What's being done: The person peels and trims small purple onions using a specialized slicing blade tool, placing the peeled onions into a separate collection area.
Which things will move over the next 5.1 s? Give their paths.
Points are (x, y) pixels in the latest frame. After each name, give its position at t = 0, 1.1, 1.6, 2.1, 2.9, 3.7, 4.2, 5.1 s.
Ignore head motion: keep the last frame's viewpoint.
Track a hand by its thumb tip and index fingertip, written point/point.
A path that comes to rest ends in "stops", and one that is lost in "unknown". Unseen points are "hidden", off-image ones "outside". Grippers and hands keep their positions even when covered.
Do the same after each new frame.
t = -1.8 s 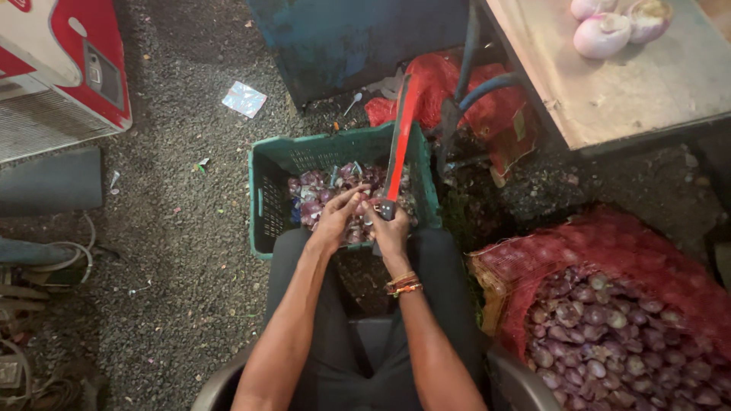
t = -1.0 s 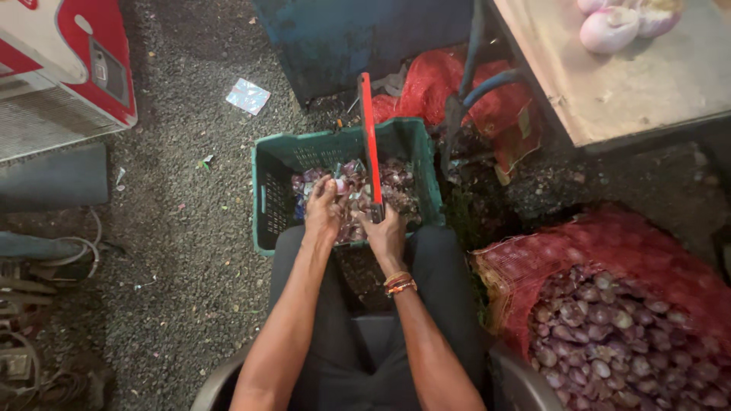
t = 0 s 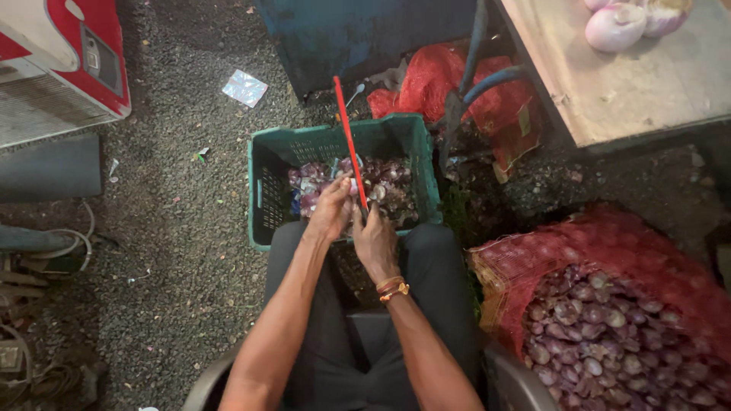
long red blade with black handle: (351, 146) (342, 147) (346, 146) (361, 144) (379, 127) (397, 124) (387, 128) (332, 160)
left hand: (348, 181)/(355, 172) (351, 187)/(349, 169) (355, 189)/(350, 173) (358, 190)/(354, 175) (355, 195)/(360, 177) (358, 194)/(363, 180) (340, 184)/(344, 168) (342, 188)/(337, 178)
right hand: (356, 209)/(368, 209) (360, 204)/(374, 191) (362, 205)/(377, 196) (366, 203)/(376, 206) (366, 193)/(373, 190) (371, 198)/(373, 199) (374, 196)/(379, 192) (354, 206)/(364, 199)

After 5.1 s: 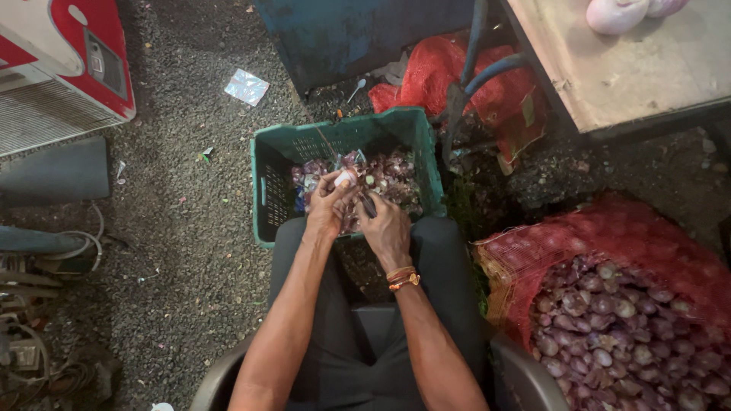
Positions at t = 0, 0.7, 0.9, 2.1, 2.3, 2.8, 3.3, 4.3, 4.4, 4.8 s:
long red blade with black handle: (333, 155) (361, 140) (340, 140) (335, 155) (333, 145) (343, 142) (342, 150) (406, 115) (403, 115) (394, 119)
small pale pink onion: (345, 180) (349, 181) (347, 180) (346, 178) (348, 179) (348, 178) (350, 182) (366, 196) (365, 196) (344, 174)
left hand: (345, 184)/(340, 174) (348, 186)/(347, 171) (349, 187)/(346, 170) (344, 185)/(342, 173) (345, 185)/(345, 174) (346, 187)/(343, 173) (354, 191)/(344, 170) (360, 206)/(368, 182) (355, 203)/(366, 181) (331, 178)/(344, 168)
right hand: (356, 202)/(367, 194) (371, 195)/(381, 198) (362, 200)/(373, 195) (359, 203)/(367, 196) (360, 202)/(372, 199) (363, 201)/(374, 198) (367, 202)/(378, 196) (384, 183)/(394, 188) (385, 184)/(394, 192) (380, 189)/(389, 196)

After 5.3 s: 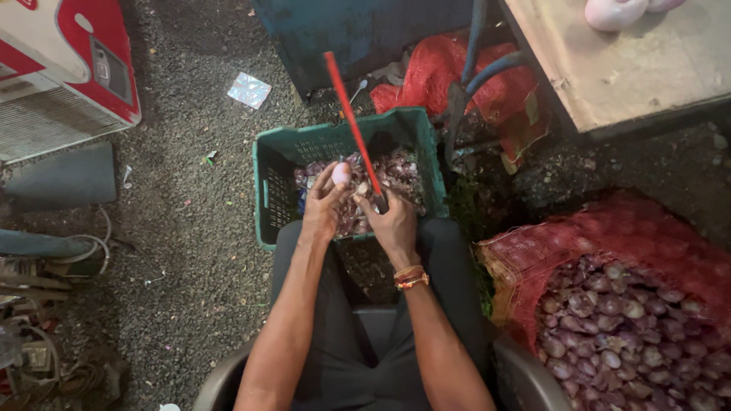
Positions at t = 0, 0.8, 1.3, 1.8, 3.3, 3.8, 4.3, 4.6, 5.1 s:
long red blade with black handle: (355, 131) (411, 110) (376, 121) (388, 120) (355, 143) (328, 158) (340, 147) (334, 148) (371, 125)
small pale pink onion: (342, 175) (356, 183) (358, 189) (336, 176) (339, 181) (341, 183) (346, 183) (344, 183) (351, 187)
left hand: (343, 185)/(337, 164) (352, 196)/(353, 171) (359, 200)/(357, 177) (332, 182)/(337, 169) (338, 184)/(334, 165) (346, 193)/(339, 170) (349, 193)/(344, 173) (349, 192)/(344, 174) (354, 196)/(352, 175)
right hand: (357, 197)/(374, 185) (386, 184)/(394, 186) (360, 193)/(376, 192) (371, 194)/(372, 190) (361, 197)/(372, 200) (353, 205)/(364, 201) (361, 201)/(375, 197) (358, 203)/(369, 197) (364, 192)/(374, 196)

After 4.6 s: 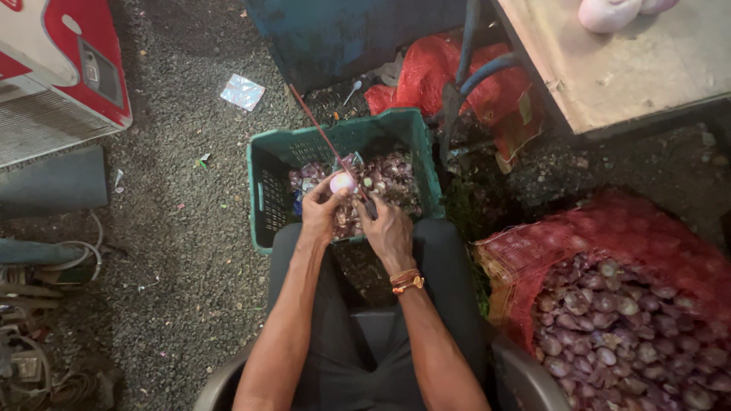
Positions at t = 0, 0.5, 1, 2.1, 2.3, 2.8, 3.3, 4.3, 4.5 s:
long red blade with black handle: (332, 148) (370, 125) (392, 124) (321, 160) (329, 162) (364, 142) (391, 122) (330, 159) (330, 150)
small pale pink onion: (343, 184) (349, 187) (347, 185) (336, 186) (336, 186) (343, 186) (354, 193) (343, 185) (344, 185)
left hand: (347, 192)/(343, 174) (352, 196)/(350, 175) (345, 192)/(344, 170) (344, 191)/(332, 179) (345, 190)/(331, 179) (343, 191)/(341, 175) (362, 199)/(361, 177) (352, 198)/(340, 172) (353, 198)/(342, 174)
right hand: (357, 204)/(368, 197) (364, 193)/(373, 197) (371, 193)/(380, 194) (354, 210)/(363, 200) (356, 209)/(364, 197) (368, 195)/(378, 208) (369, 193)/(376, 199) (359, 210)/(368, 197) (360, 208)/(369, 195)

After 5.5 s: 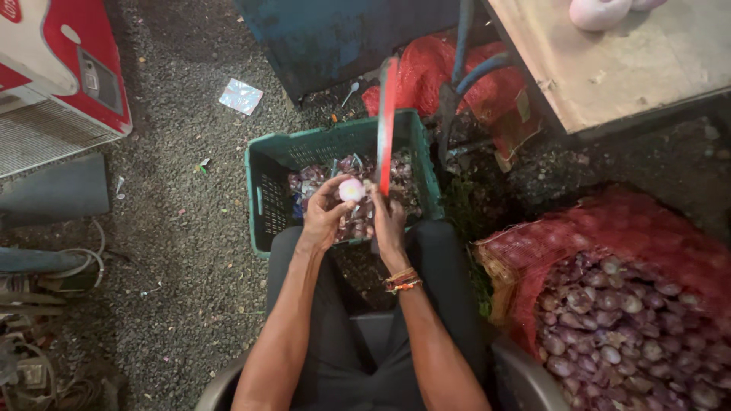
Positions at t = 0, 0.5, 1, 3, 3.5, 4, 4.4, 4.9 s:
long red blade with black handle: (386, 137) (415, 130) (373, 134) (635, 270) (687, 275) (476, 197) (369, 153) (308, 161)
small pale pink onion: (352, 191) (354, 194) (339, 190) hidden outside stops
small purple onion: hidden hidden hidden hidden (614, 298) (468, 260) (352, 210) (318, 201)
left hand: (355, 205)/(349, 178) (350, 206)/(352, 178) (338, 201)/(343, 169) unknown
right hand: (374, 190)/(364, 198) (373, 190)/(377, 195) (356, 202)/(366, 201) (600, 301)/(618, 305) (619, 305)/(616, 315) (485, 241)/(469, 254) (378, 206)/(377, 231) (327, 214)/(335, 217)

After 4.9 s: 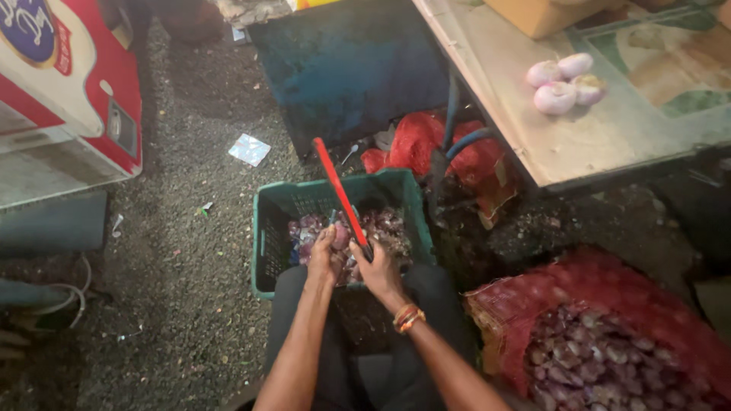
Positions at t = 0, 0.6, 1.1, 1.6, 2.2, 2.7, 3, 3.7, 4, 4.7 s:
long red blade with black handle: (343, 199) (354, 216) (355, 217) (360, 218) (351, 218) (353, 211) (347, 214) (354, 209) (376, 216) (366, 209)
small purple onion: (338, 236) (344, 233) (346, 234) (353, 243) (350, 234) (357, 242) (353, 232) (359, 243) (337, 233) (337, 227)
left hand: (331, 229)/(334, 227) (338, 222)/(349, 220) (338, 224)/(350, 221) (351, 232)/(355, 229) (348, 224)/(355, 229) (354, 231)/(362, 237) (348, 224)/(355, 227) (353, 229)/(357, 226) (353, 237)/(337, 219) (325, 220)/(338, 215)
right hand: (354, 246)/(359, 250) (354, 263)/(359, 272) (355, 263)/(356, 275) (356, 261)/(356, 272) (353, 260)/(350, 272) (354, 256)/(352, 266) (350, 258)/(347, 267) (361, 245)/(355, 267) (393, 237)/(370, 265) (362, 249)/(359, 269)

